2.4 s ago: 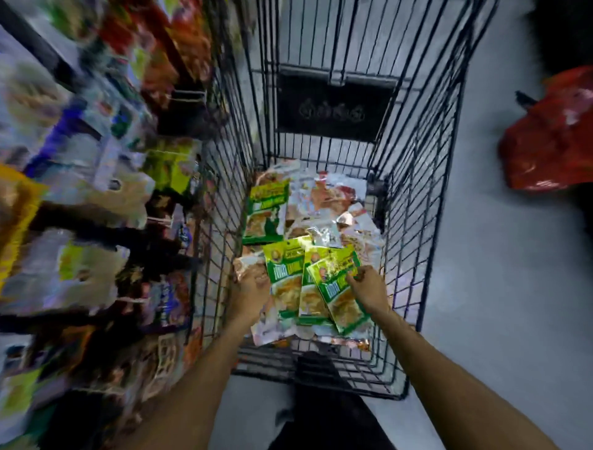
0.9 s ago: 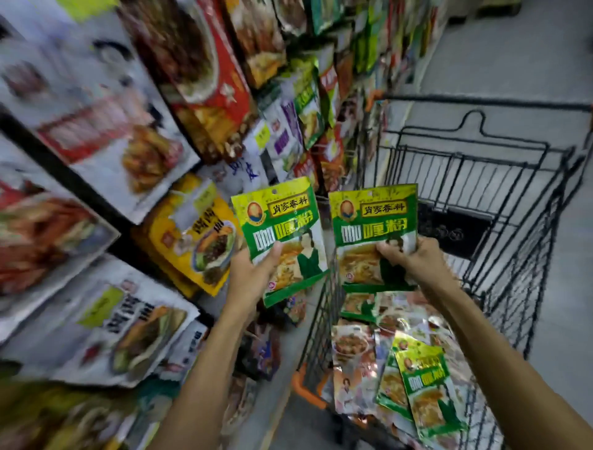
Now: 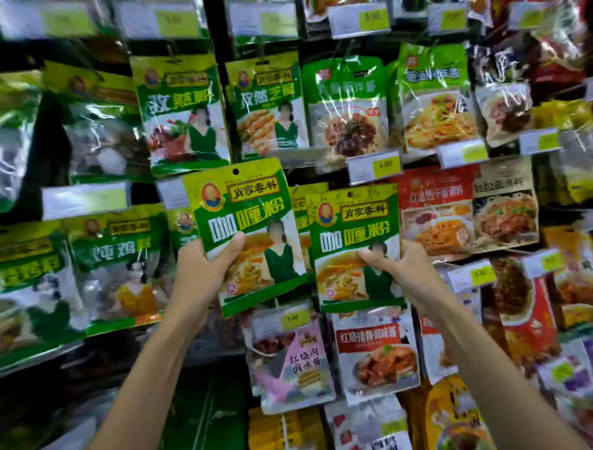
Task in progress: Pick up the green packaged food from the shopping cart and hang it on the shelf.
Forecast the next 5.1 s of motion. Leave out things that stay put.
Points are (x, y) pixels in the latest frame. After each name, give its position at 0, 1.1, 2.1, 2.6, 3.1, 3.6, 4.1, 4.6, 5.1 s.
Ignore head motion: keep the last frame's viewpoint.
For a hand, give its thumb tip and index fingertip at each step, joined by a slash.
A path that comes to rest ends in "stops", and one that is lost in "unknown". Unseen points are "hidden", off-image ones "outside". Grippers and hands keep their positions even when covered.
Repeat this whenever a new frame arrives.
green curry powder packet: (356, 248) (305, 237) (299, 234) (310, 213) hidden hidden hidden hidden hidden
green curry powder packet: (247, 236) (194, 245) (216, 259) (262, 264) (298, 242) (300, 236) (300, 235) (304, 246) (304, 246)
left hand: (241, 234)/(242, 236) (186, 239)/(159, 262) (214, 252)/(213, 258) (259, 256)/(261, 255) (212, 184)/(198, 163) (210, 189)/(197, 168) (210, 193)/(198, 166) (423, 364)/(427, 373) outside
right hand: (360, 249)/(361, 247) (308, 231)/(312, 240) (307, 233)/(326, 248) (276, 237)/(290, 254) (312, 220)/(326, 246) (311, 216)/(322, 235) (318, 219)/(327, 229) (520, 410)/(501, 420) outside

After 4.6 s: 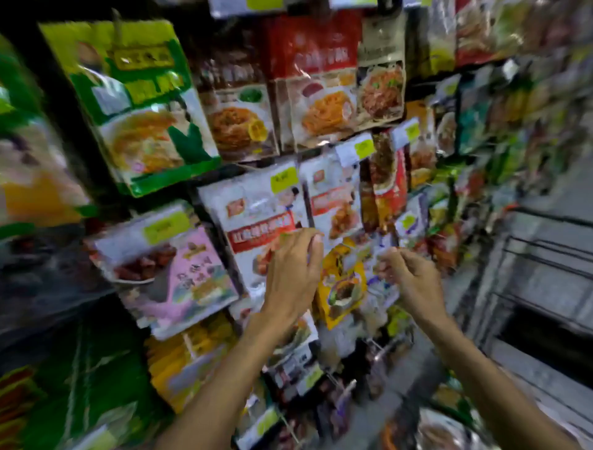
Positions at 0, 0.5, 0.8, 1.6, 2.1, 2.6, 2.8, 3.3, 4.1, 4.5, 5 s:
green curry powder packet: hidden outside outside outside (516, 419) (437, 273) (383, 215) (196, 132) (144, 103) (143, 103) (161, 36)
green curry powder packet: hidden outside outside outside (455, 390) (358, 265) (291, 209) outside outside outside (103, 125)
left hand: (317, 235)/(319, 244) (446, 401)/(447, 401) outside outside (445, 393)/(445, 395) (353, 269)/(343, 263) (283, 218)/(277, 217) outside outside outside (76, 125)/(93, 147)
right hand: (389, 250)/(376, 262) outside outside outside (519, 432)/(523, 435) (440, 282)/(440, 290) (387, 223)/(384, 230) (213, 145)/(219, 157) (151, 101)/(157, 106) (168, 116)/(185, 123) (127, 91)/(139, 133)

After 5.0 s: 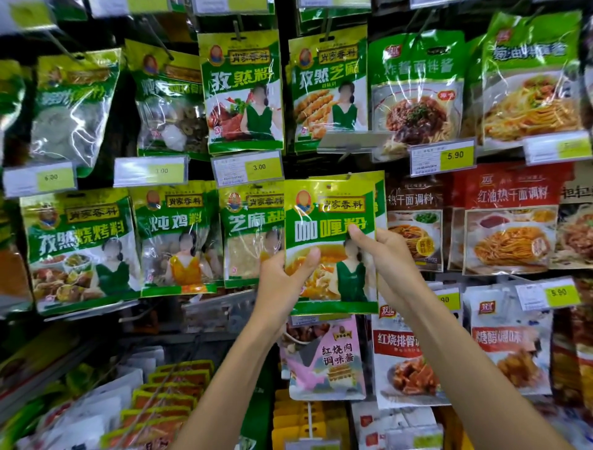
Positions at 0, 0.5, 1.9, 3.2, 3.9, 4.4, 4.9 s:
green curry powder packet: (331, 246) (356, 227) (344, 224) hidden hidden hidden hidden
left hand: (320, 246)/(320, 255) (262, 160)/(255, 140) (260, 167)/(253, 146) outside outside outside outside
right hand: (348, 225)/(344, 248) (371, 206)/(373, 233) (353, 225)/(365, 234) outside outside outside outside

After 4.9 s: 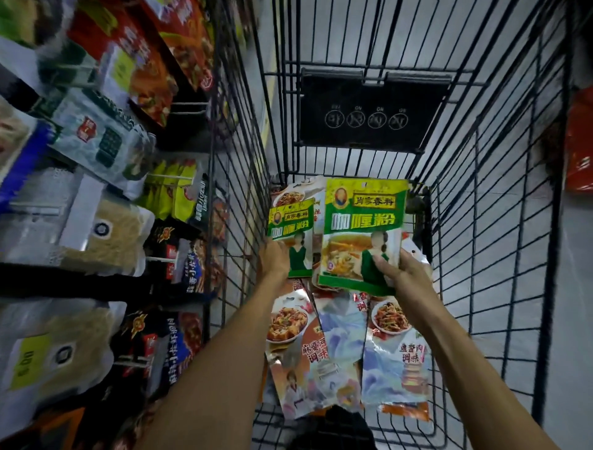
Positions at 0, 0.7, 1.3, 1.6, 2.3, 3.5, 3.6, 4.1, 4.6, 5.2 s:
green curry powder packet: (361, 237) (383, 235) (394, 175) hidden hidden hidden hidden hidden hidden hidden
green curry powder packet: (292, 238) (304, 241) (236, 179) hidden hidden hidden hidden hidden hidden hidden
left hand: (280, 243)/(280, 245) (309, 246)/(281, 238) (234, 191)/(222, 182) unknown
right hand: (374, 257)/(369, 250) (386, 252)/(384, 249) (402, 208)/(393, 209) unknown

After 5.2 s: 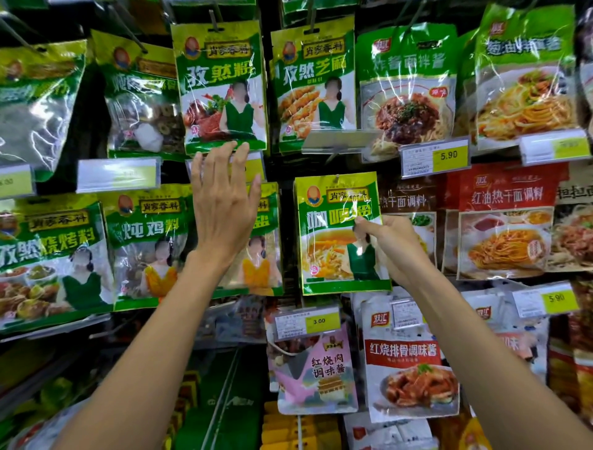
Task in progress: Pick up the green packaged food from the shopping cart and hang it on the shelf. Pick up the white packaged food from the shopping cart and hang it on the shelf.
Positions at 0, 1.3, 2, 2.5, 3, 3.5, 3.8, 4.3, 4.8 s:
left hand: (254, 170)/(239, 146) outside outside outside outside outside outside outside outside

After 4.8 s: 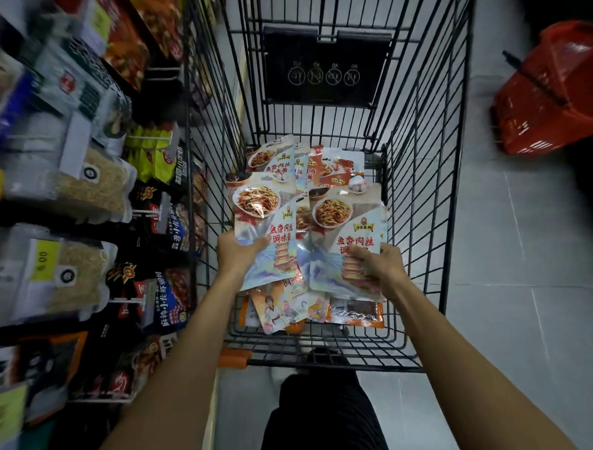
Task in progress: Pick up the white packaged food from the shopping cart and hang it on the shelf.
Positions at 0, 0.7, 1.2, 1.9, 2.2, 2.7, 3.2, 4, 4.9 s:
right hand: (348, 247)/(353, 248) (179, 132)/(215, 146) unknown

